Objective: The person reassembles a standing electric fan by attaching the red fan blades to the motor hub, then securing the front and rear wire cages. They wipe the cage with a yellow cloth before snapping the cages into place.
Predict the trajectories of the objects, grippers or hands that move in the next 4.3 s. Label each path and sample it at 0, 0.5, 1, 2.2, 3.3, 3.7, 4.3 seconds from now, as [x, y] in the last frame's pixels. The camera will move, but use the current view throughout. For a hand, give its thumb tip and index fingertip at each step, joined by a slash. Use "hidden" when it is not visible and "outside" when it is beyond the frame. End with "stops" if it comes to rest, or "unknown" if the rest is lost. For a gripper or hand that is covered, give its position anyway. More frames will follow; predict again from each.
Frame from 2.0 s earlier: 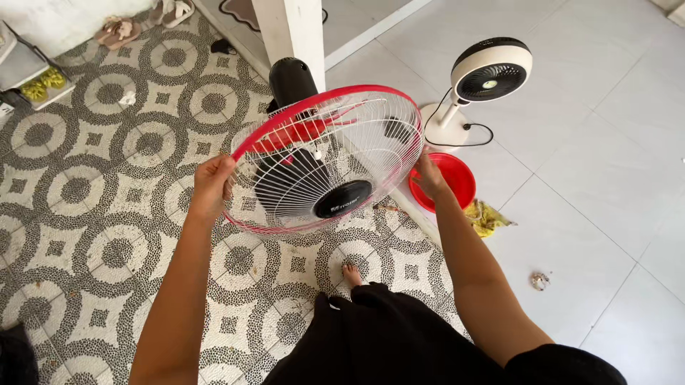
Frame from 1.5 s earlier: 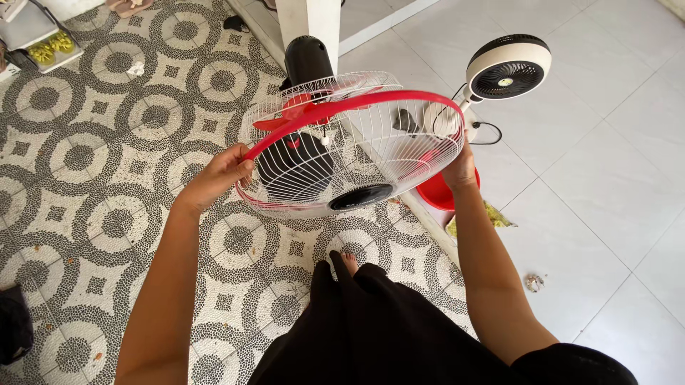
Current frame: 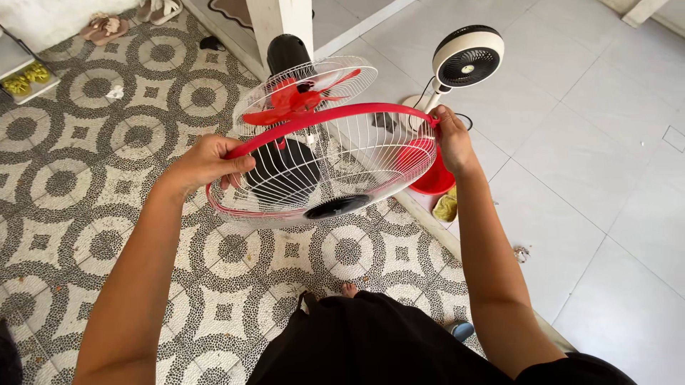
white wire front fan cage with black hub: [326, 173] [355, 193] [346, 205] [346, 193] [391, 139] [384, 181] [363, 180]
red plastic cage rim ring: [322, 161] [354, 183] [343, 196] [342, 183] [384, 127] [391, 161] [378, 189]
left hand: [255, 161]/[248, 167] [328, 178]/[329, 152] [339, 178]/[342, 174] [342, 184]/[339, 185] [304, 149]/[311, 164] [353, 155]/[351, 169] [391, 205]/[354, 180]
right hand: [443, 108]/[430, 117] [357, 140]/[366, 144] [394, 153]/[394, 161] [417, 148]/[420, 150] [414, 153]/[435, 152] [387, 163]/[397, 122] [395, 173]/[398, 179]

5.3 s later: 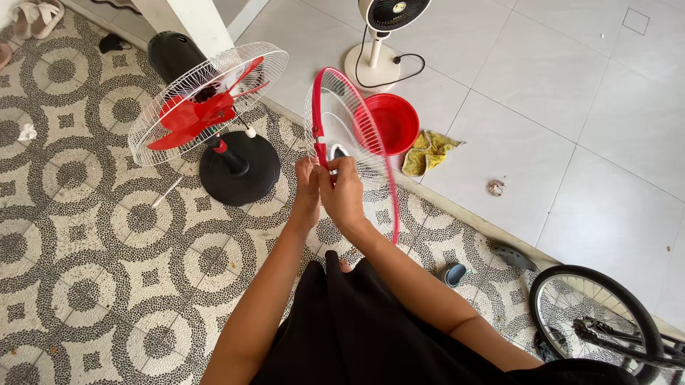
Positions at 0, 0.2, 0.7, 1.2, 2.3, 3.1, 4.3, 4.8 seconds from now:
white wire front fan cage with black hub: [345, 139] [324, 156] [330, 136] [335, 139] [348, 150] [360, 189] [292, 179] [297, 183]
red plastic cage rim ring: [355, 155] [337, 159] [342, 135] [346, 139] [346, 146] [358, 187] [468, 198] [458, 99]
left hand: [314, 164]/[314, 157] [324, 161]/[311, 150] [354, 156]/[334, 144] [356, 168]/[337, 153] [266, 159]/[277, 134] [259, 155]/[283, 164] [265, 162]/[262, 168] [261, 162]/[262, 167]
right hand: [319, 167]/[332, 167] [336, 160]/[340, 163] [380, 140]/[371, 148] [359, 90]/[360, 98] [398, 121]/[412, 106] [416, 99]/[420, 97] [524, 134]/[520, 137] [603, 34]/[586, 55]

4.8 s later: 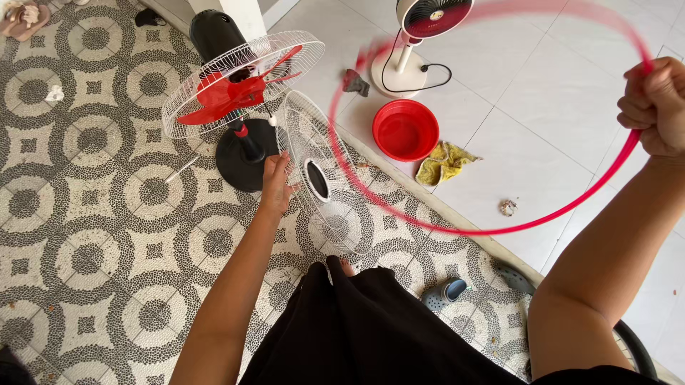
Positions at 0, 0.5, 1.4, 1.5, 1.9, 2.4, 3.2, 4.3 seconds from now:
white wire front fan cage with black hub: [317, 179] [369, 168] [378, 157] [381, 157] [390, 180] [395, 184] [384, 180] [392, 169]
red plastic cage rim ring: [492, 115] [559, 80] [622, 226] [630, 195] [386, 177] [392, 188] [383, 167] [389, 157]
left hand: [285, 153]/[285, 158] [398, 183]/[375, 173] [282, 177]/[294, 184] [283, 165]/[294, 175] [309, 135]/[312, 153] [290, 135]/[294, 154] [281, 137]/[291, 138] [298, 130]/[296, 137]
right hand: [651, 69]/[630, 88] [408, 145]/[393, 153] [479, 156]/[473, 163] [491, 165]/[486, 177] [512, 164]/[500, 170] [501, 169]/[489, 166] [494, 184]/[486, 177] [485, 105]/[487, 106]

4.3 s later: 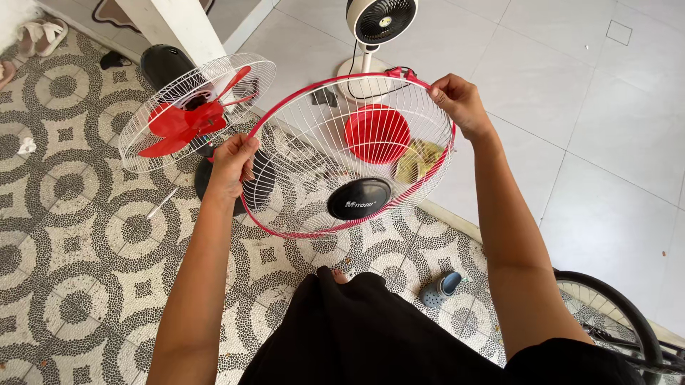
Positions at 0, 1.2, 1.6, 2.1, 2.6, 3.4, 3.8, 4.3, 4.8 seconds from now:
white wire front fan cage with black hub: [351, 166] [366, 156] [374, 159] [343, 156] [312, 143] [312, 142] [322, 147] [332, 154] [331, 155]
red plastic cage rim ring: [347, 155] [367, 143] [372, 148] [337, 146] [306, 130] [308, 129] [318, 136] [327, 143] [327, 146]
left hand: [254, 141]/[254, 148] [364, 110]/[343, 117] [341, 97]/[328, 115] [248, 100]/[252, 114] [176, 94]/[187, 119] [173, 90]/[183, 116] [197, 100]/[204, 123] [214, 111]/[223, 131] [212, 126]/[223, 145]
right hand: [429, 93]/[432, 94] [403, 110]/[409, 112] [468, 103]/[460, 111] [454, 94]/[440, 99] [446, 108]/[437, 103] [452, 122]/[442, 119] [445, 150]/[442, 145] [437, 179]/[426, 175] [437, 177]/[436, 177]

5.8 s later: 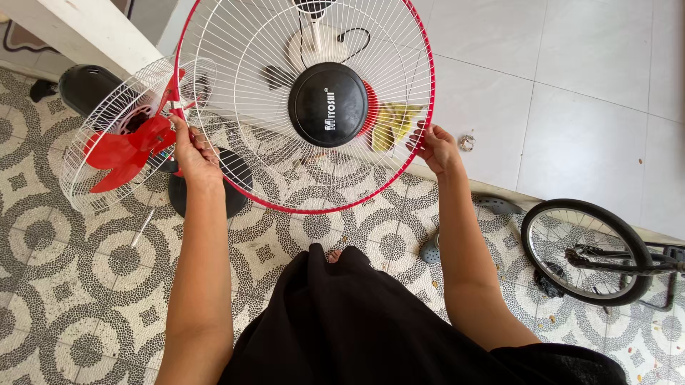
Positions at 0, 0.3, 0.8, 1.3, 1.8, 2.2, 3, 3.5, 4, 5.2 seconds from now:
white wire front fan cage with black hub: [315, 98] [316, 96] [309, 69] [306, 62] [304, 56] [295, 50] [298, 48] [285, 59] [285, 64] [267, 176]
red plastic cage rim ring: [304, 88] [305, 86] [296, 66] [290, 58] [284, 50] [268, 43] [269, 42] [264, 58] [267, 62] [259, 167]
left hand: [168, 118]/[192, 135] [171, 118]/[193, 135] [161, 112]/[188, 126] [151, 109]/[182, 125] [142, 105]/[178, 119] [134, 110]/[173, 121] [144, 106]/[184, 117] [167, 106]/[201, 120] [178, 102]/[210, 114] [218, 170]/[220, 172]
right hand: [428, 127]/[419, 125] [432, 124]/[423, 124] [420, 131]/[411, 125] [418, 122]/[408, 114] [395, 130]/[389, 124] [366, 141]/[359, 132] [347, 151]/[349, 146] [337, 165]/[337, 162] [333, 174]/[330, 165] [282, 109]/[285, 114]

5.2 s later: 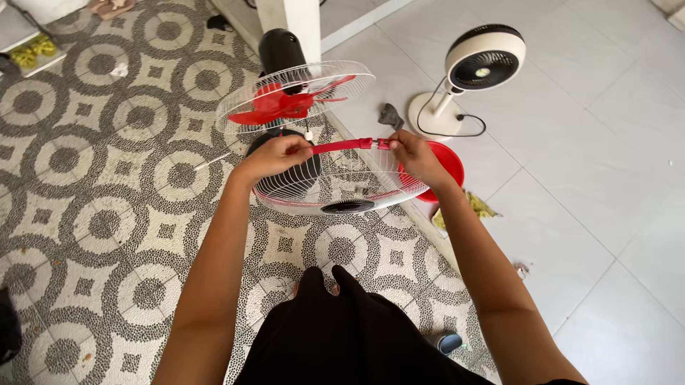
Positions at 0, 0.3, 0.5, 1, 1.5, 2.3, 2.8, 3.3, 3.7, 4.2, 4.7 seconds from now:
white wire front fan cage with black hub: [342, 182] [339, 188] [341, 180] [326, 137] [329, 147] [333, 148] [328, 153] [324, 149] [327, 150] [328, 141] [330, 143]
red plastic cage rim ring: [341, 171] [337, 178] [338, 170] [322, 131] [329, 138] [332, 140] [326, 148] [321, 146] [323, 148] [325, 137] [329, 139]
left hand: [312, 153]/[309, 156] [301, 166]/[299, 165] [296, 164]/[294, 160] [259, 191]/[278, 192] [264, 160]/[284, 149] [261, 164]/[281, 147] [264, 164]/[282, 147] [256, 161]/[272, 143] [256, 149]/[272, 134] stops
right hand: [390, 141]/[388, 146] [384, 145]/[383, 148] [378, 151]/[381, 145] [375, 121]/[378, 115] [367, 126]/[370, 117] [373, 130]/[371, 114] [371, 136]/[371, 123] [377, 122]/[376, 113] [387, 125]/[388, 119] [385, 116]/[386, 108] [388, 112]/[392, 102]

